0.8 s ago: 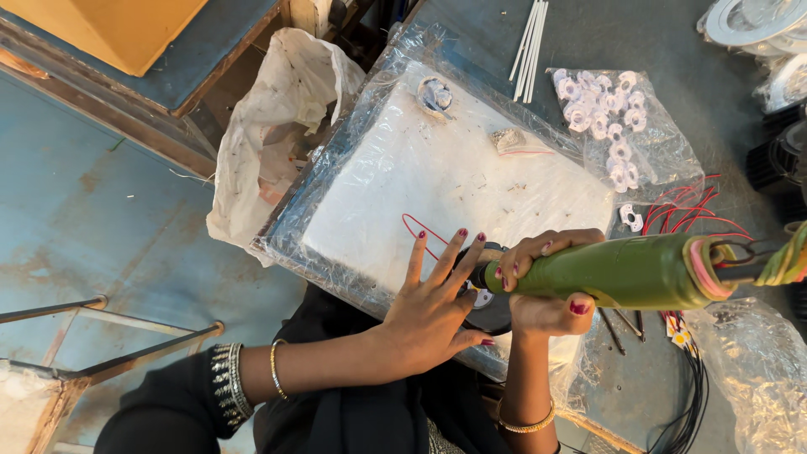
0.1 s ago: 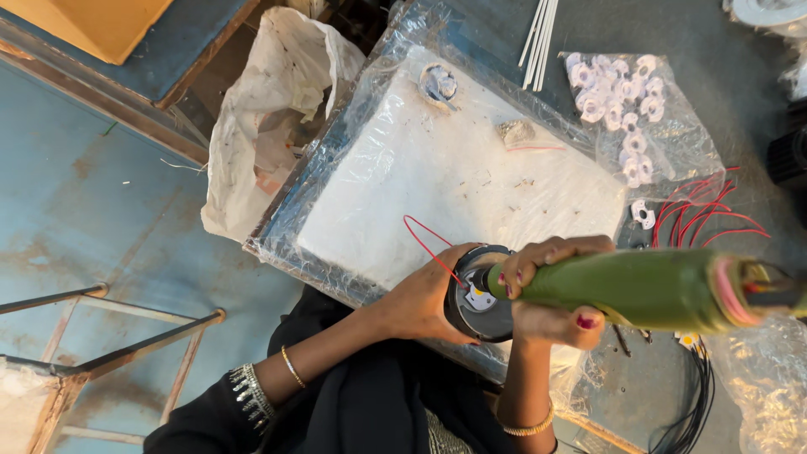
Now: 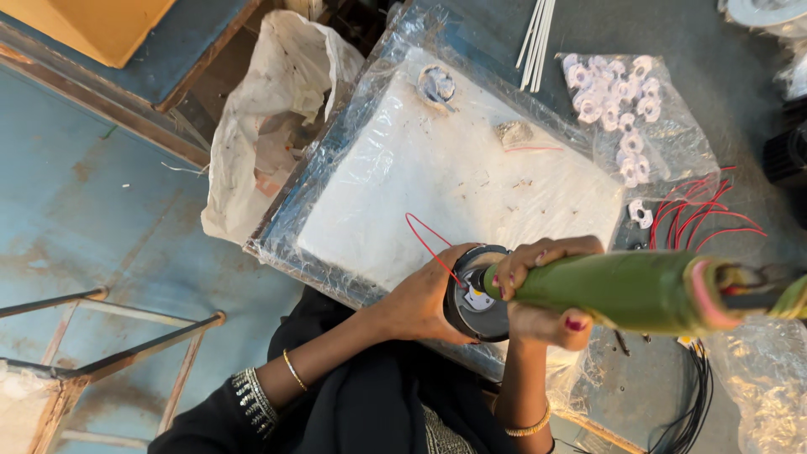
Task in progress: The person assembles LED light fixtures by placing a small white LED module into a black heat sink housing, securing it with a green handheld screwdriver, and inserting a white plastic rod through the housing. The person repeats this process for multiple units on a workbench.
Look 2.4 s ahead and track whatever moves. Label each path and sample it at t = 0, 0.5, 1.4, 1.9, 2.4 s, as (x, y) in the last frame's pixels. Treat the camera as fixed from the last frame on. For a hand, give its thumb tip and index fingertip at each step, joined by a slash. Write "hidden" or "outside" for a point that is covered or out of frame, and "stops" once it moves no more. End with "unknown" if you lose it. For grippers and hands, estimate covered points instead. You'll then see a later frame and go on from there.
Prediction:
green electric screwdriver: (612, 291) (696, 316) (659, 366) (716, 233) (742, 10)
left hand: (474, 343)/(474, 243) (474, 340)/(476, 241) (471, 346)/(479, 251) (466, 333)/(480, 240) (444, 336)/(469, 253)
right hand: (581, 313)/(553, 260) (694, 351)/(626, 287) (650, 399)/(600, 318) (743, 285)/(644, 237) (502, 271)/(536, 245)

